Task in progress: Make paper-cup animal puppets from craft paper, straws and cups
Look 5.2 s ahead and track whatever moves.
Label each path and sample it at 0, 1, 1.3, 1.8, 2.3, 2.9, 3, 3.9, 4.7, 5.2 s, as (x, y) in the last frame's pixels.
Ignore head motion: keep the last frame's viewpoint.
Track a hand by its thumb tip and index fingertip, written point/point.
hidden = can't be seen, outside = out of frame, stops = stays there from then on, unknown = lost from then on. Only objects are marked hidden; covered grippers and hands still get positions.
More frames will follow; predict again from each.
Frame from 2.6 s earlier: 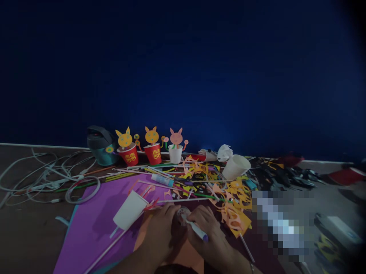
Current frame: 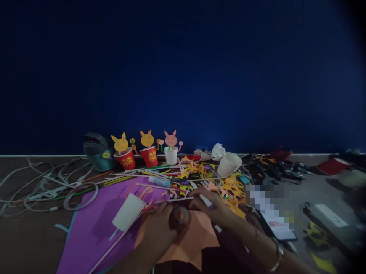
white and purple marker: (204, 199) (213, 181) (203, 186) (209, 170) (217, 166) (205, 178) (206, 179) (170, 191) hidden hidden
small clear tape roll: (181, 217) (202, 195) (203, 196) stops
peach craft paper sheet: (183, 240) (183, 240) (183, 240) (183, 240) (183, 240) (183, 240) (183, 240) (183, 240) (184, 223) (176, 183)
left hand: (180, 221)/(176, 214) (166, 196)/(167, 195) (173, 218)/(181, 212) (161, 188)/(162, 191) (188, 184)/(191, 181) (190, 182)/(193, 178) (191, 183)/(194, 180) (157, 186)/(162, 184) (183, 203)/(183, 196) (171, 164)/(173, 162)
right hand: (196, 202)/(189, 198) (202, 200)/(202, 184) (199, 195)/(192, 186) (216, 163)/(204, 165) (224, 159)/(209, 160) (214, 168)/(203, 175) (213, 169)/(202, 177) (199, 183)/(189, 178) (200, 170)/(195, 161) (206, 184)/(197, 175)

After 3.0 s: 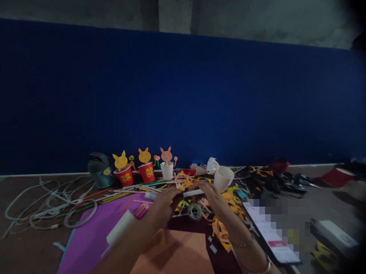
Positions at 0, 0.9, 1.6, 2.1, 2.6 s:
white and purple marker: (193, 193) (164, 206) hidden hidden hidden
peach craft paper sheet: (174, 253) (174, 253) (171, 237) (164, 195) (157, 203)
left hand: (181, 197)/(185, 194) (152, 202)/(157, 200) (174, 218)/(174, 211) (163, 179)/(165, 177) (163, 182)/(163, 186)
right hand: (199, 183)/(190, 190) (193, 198)/(184, 193) (192, 185)/(188, 176) (193, 197)/(187, 189) (190, 201)/(183, 199)

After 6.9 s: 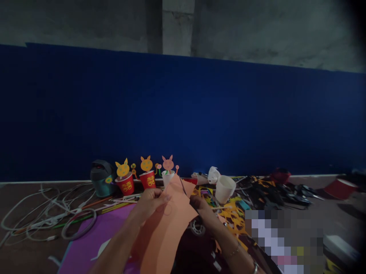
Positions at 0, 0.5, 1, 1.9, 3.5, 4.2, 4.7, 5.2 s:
peach craft paper sheet: (166, 227) (166, 227) (165, 227) (163, 228) hidden (162, 195) stops
black-handled scissors: (188, 196) (187, 195) (187, 194) (189, 199) (194, 194) stops
right hand: (182, 211)/(179, 204) (181, 211)/(177, 202) (181, 210)/(177, 204) (183, 212)/(187, 213) (186, 200)/(187, 195) (188, 200)/(187, 193) (190, 200)/(190, 199) (190, 199)/(191, 197)

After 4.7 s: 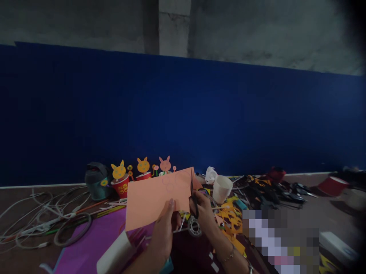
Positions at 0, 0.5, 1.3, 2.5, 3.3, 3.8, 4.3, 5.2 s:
peach craft paper sheet: (159, 197) (159, 197) (159, 197) (158, 197) (157, 195) hidden hidden (153, 180)

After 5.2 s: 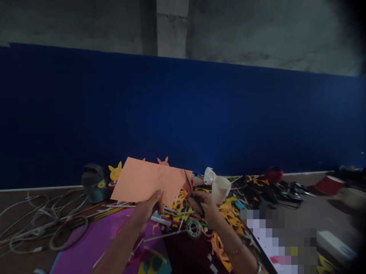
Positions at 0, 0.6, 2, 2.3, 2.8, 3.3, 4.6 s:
peach craft paper sheet: (150, 181) (149, 176) (147, 174) (148, 174) stops
black-handled scissors: (192, 193) (191, 194) (189, 195) (187, 197) stops
left hand: (163, 191)/(161, 204) (161, 189)/(156, 205) (159, 189)/(152, 202) (161, 189)/(159, 181) (163, 190)/(160, 180) stops
right hand: (185, 200)/(185, 200) (184, 201)/(185, 202) (184, 203)/(184, 206) stops

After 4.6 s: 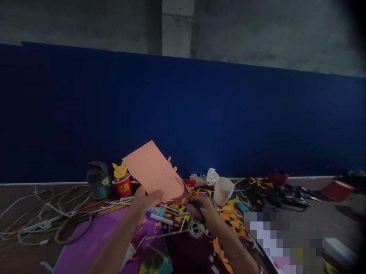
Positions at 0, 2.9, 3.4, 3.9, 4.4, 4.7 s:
black-handled scissors: (190, 199) (183, 204) stops
right hand: (185, 205)/(184, 206) (174, 212)/(174, 210) (176, 211)/(177, 213) (177, 211)/(182, 217) stops

